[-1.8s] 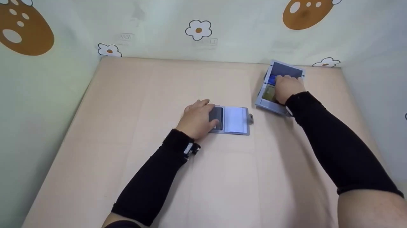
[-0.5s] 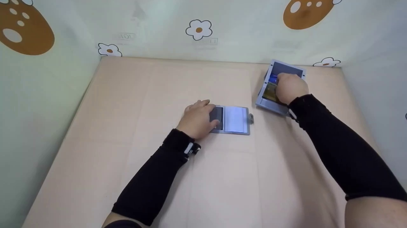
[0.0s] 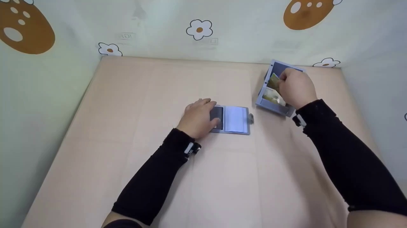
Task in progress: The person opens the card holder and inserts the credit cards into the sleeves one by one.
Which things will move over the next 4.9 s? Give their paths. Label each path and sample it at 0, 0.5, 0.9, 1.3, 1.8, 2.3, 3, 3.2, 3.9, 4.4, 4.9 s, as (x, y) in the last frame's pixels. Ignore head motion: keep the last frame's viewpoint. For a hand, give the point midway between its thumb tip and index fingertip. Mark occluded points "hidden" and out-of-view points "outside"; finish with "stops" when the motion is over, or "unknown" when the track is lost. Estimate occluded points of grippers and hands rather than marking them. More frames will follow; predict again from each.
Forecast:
yellow credit card: (275, 82) (255, 92) (238, 99) (232, 103) (220, 108) (218, 112) (219, 114) (220, 115) (221, 116) stops
left hand: (215, 112) (217, 103) (220, 100) (223, 99) (214, 101) (212, 104) (214, 107) (215, 108) (217, 110) stops
right hand: (278, 84) (258, 84) (240, 94) (235, 100) (243, 101) (243, 110) (241, 116) stops

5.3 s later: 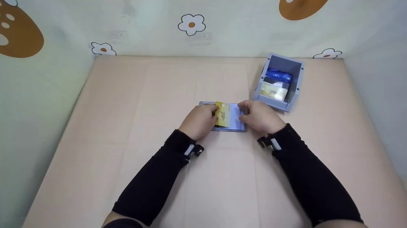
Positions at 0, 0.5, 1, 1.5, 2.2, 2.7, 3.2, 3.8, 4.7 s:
yellow credit card: (222, 115) (226, 115) (228, 115) (230, 115) (233, 117) (233, 117) (231, 115) (224, 114) (215, 116)
left hand: (217, 114) (219, 118) (221, 120) (224, 121) (224, 123) (225, 124) (227, 121) (222, 107) (209, 114)
right hand: (237, 114) (237, 114) (237, 113) (236, 113) (237, 110) (239, 107) (236, 106) (228, 110) (232, 108)

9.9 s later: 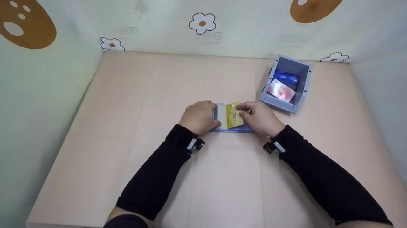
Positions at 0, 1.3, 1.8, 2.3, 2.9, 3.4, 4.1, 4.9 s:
yellow credit card: (235, 115) (228, 116) (225, 117) (223, 117) (221, 117) (220, 117) (225, 118) (225, 118)
right hand: (236, 113) (231, 121) (228, 126) (228, 128) (224, 125) (223, 120) (273, 88) (281, 90)

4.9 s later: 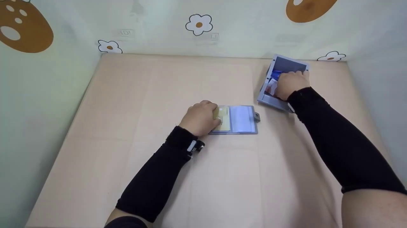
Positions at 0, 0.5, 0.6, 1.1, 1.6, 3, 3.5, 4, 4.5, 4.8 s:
white card with red circles: (272, 87) (271, 88) (272, 88) (271, 88) (272, 87) (281, 72) (254, 89) (235, 102) (233, 106) (229, 107)
left hand: (216, 117) (217, 116) (217, 116) (217, 115) (217, 115) (218, 112) (223, 101) (225, 100) (224, 102) (220, 102)
right hand: (278, 89) (278, 87) (278, 86) (278, 86) (278, 83) (283, 71) (255, 82) (236, 96) (239, 100) (243, 103)

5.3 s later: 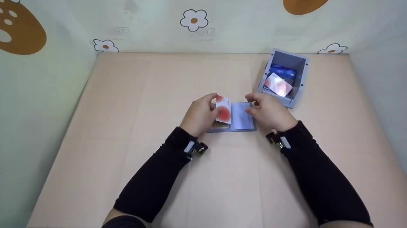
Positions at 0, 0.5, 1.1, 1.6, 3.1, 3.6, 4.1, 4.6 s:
white card with red circles: (223, 110) (223, 114) (224, 115) (228, 115) (237, 115) stops
left hand: (216, 103) (218, 107) (221, 110) (222, 110) (230, 117) stops

